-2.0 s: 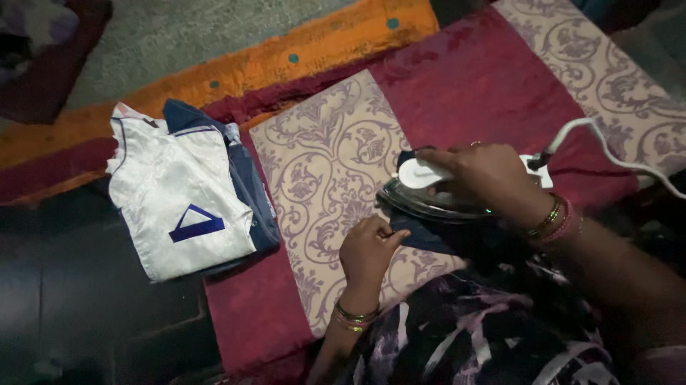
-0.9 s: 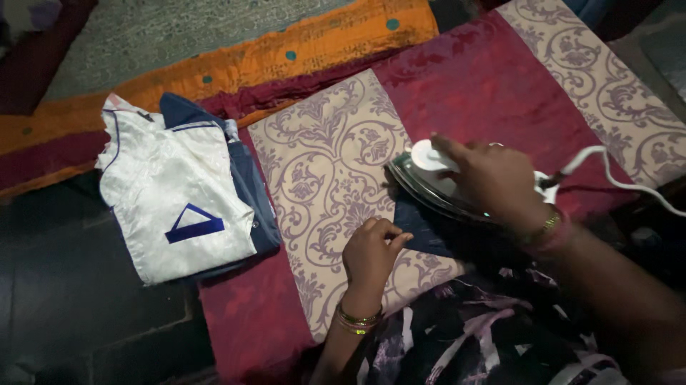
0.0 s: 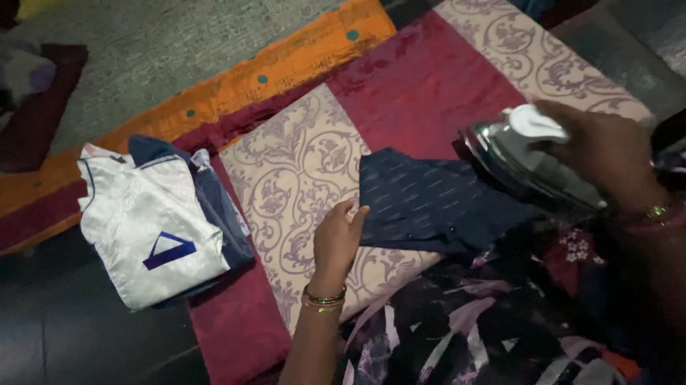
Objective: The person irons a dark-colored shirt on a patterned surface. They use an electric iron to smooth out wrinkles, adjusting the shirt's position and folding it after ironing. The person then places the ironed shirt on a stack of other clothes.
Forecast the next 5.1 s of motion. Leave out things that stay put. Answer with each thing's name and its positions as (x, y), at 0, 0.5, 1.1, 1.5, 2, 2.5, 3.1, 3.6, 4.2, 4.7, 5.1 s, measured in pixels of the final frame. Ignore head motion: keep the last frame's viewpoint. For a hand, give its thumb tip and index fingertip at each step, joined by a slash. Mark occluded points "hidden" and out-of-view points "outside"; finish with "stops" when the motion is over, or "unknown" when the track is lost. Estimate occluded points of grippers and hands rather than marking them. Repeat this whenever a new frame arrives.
white and green electric iron: (536, 158) (569, 100) (602, 104) (568, 87) (438, 171) (422, 179) (422, 178) (418, 184) (400, 200) (400, 208) (452, 225)
navy shirt with dash pattern: (434, 205) (427, 199) (399, 133) (384, 161) (354, 163) (346, 164) (355, 162) (359, 155) stops
left hand: (368, 206)/(351, 201) (372, 175)/(365, 165) (396, 177)/(402, 157) (422, 219)/(416, 188) (366, 221)/(349, 216) (378, 231)/(361, 227) (360, 228)/(348, 225) (357, 229)/(352, 230) (303, 221)/(301, 221) (298, 215)/(291, 213) (334, 213)/(334, 211)
right hand: (541, 159)/(552, 111) (574, 109)/(644, 71) (609, 115)/(646, 96) (602, 98)/(620, 80) (440, 167)/(438, 121) (406, 172)/(411, 131) (400, 167)/(407, 131) (400, 185)/(395, 147) (383, 213)/(365, 178) (379, 211)/(363, 176) (445, 225)/(425, 190)

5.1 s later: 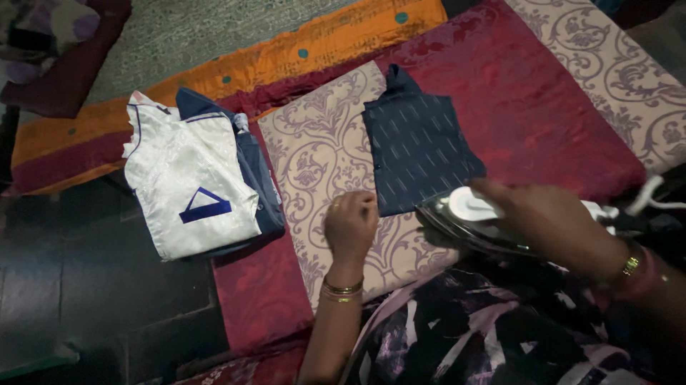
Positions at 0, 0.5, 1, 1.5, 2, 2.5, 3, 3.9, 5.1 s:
white and green electric iron: (498, 222) (506, 187) (404, 157) (437, 170) (489, 166) (390, 115) (450, 123) (632, 45) (562, 119)
navy shirt with dash pattern: (418, 148) (411, 142) (399, 113) (391, 144) (407, 152) (408, 175) (407, 162) (429, 145) (192, 176)
left hand: (370, 200)/(370, 197) (399, 215)/(396, 210) (402, 218)/(394, 218) (402, 221)/(394, 221) (405, 223)/(395, 218) (403, 228)/(396, 229) (403, 226)/(395, 226) (453, 215)/(449, 173) (170, 244)/(176, 203)
right hand: (491, 222)/(473, 184) (494, 188)/(496, 130) (404, 160)/(399, 125) (445, 162)/(445, 127) (499, 164)/(499, 114) (391, 112)/(389, 78) (448, 103)/(455, 72) (592, 79)/(656, 58) (558, 134)/(595, 116)

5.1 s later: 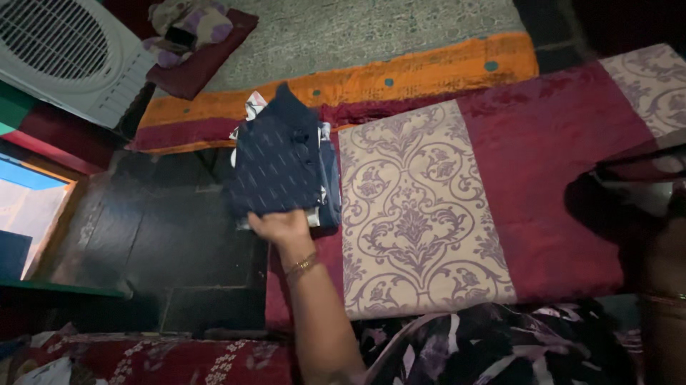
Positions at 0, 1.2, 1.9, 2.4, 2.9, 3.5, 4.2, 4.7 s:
white and green electric iron: (648, 184) outside stops
navy shirt with dash pattern: (275, 158) hidden (290, 184) stops
plain navy button-up shirt: hidden outside (546, 270) (582, 249) (574, 235) (501, 192) (506, 223) (476, 221)
left hand: (244, 210)/(256, 178) outside (490, 266)/(484, 233) (511, 266)/(487, 215) (441, 168)/(457, 155) (453, 229)/(439, 211) (386, 275)/(356, 252) (404, 301)/(415, 297)
right hand: (645, 201)/outside outside (671, 349)/(620, 276) (586, 298)/(627, 285) (658, 286)/(647, 266) (572, 264)/(575, 234) (638, 293)/outside (512, 329)/(484, 308)

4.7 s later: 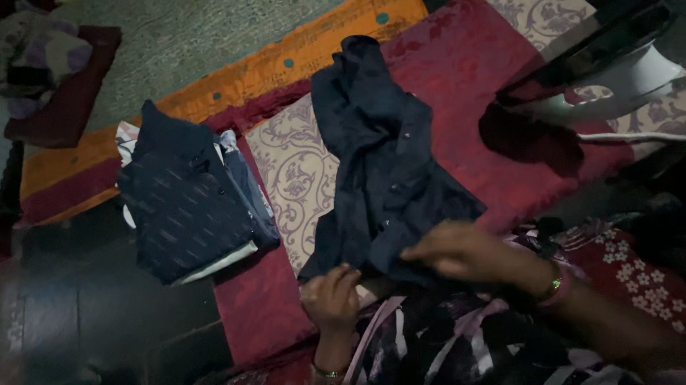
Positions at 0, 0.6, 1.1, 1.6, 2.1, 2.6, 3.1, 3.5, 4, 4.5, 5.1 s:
plain navy button-up shirt: (381, 176) (393, 170) (378, 213) (375, 207) (380, 189) (438, 251) (366, 11) (393, 152) (397, 168) stops
left hand: (344, 275)/(352, 267) (311, 250)/(310, 237) (294, 276)/(294, 264) (315, 278)/(317, 261) (352, 278)/(350, 248) (286, 277)/(284, 271) (207, 105)/(227, 95) (326, 267)/(332, 258) (368, 257)/(357, 249) (371, 269)/(373, 238) (400, 188)/(383, 159)
right hand: (436, 263)/(407, 253) (492, 185)/(490, 156) (512, 271)/(493, 218) (474, 242)/(455, 206) (458, 248)/(448, 212) (549, 229)/(550, 224) outside (512, 227)/(491, 217) (451, 245)/(471, 228) (421, 257)/(423, 243) (471, 190)/(478, 168)

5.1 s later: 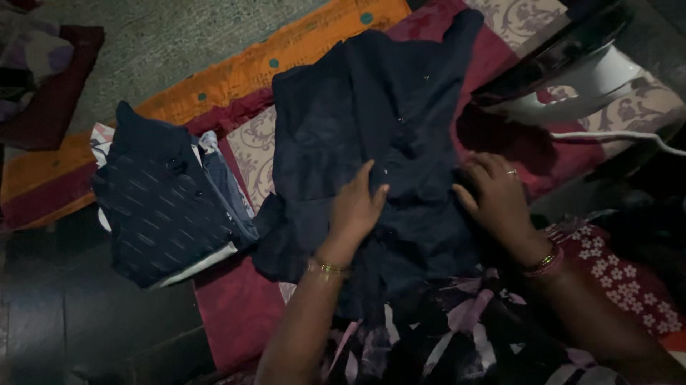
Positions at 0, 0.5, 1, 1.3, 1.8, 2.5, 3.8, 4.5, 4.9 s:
plain navy button-up shirt: (381, 166) (367, 169) (362, 172) (363, 173) (367, 178) (368, 176) (360, 187) (370, 186) (371, 193)
left hand: (386, 190)/(370, 161) (389, 216)/(390, 189) (394, 217)/(391, 198) (398, 224)/(394, 201) (397, 235)/(384, 208) (401, 235)/(394, 216) (365, 259)/(351, 249) (302, 245)/(278, 215) (305, 228)/(272, 217)
right hand: (456, 191)/(462, 169) (432, 188)/(435, 155) (419, 81)/(421, 83) (421, 65)/(422, 64) (354, 102)/(364, 72) (353, 94)/(367, 82) (345, 90)/(339, 48) (354, 121)/(362, 90) (352, 123)/(360, 93)

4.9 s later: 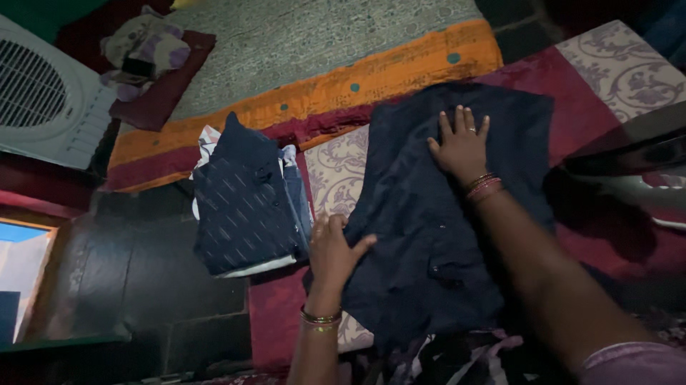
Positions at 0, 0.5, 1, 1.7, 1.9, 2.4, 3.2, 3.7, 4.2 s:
plain navy button-up shirt: (439, 214) (436, 211) (446, 208) (440, 196) (450, 197) (454, 190) (453, 195) (456, 194) (463, 187)
left hand: (370, 237)/(342, 220) (343, 207)/(341, 206) (379, 124)/(369, 124) (467, 247)/(460, 233) (472, 316)/(458, 276) (452, 325)/(446, 307) (430, 333)/(442, 327) (424, 301)/(421, 287) (443, 298)/(431, 287)
right hand: (430, 140)/(444, 112) (428, 140)/(442, 112) (433, 142)/(449, 110) (448, 116)/(462, 90) (472, 163)/(465, 138) (473, 306)/(478, 271) (459, 301)/(438, 269) (452, 309)/(432, 289) (442, 300)/(442, 274)

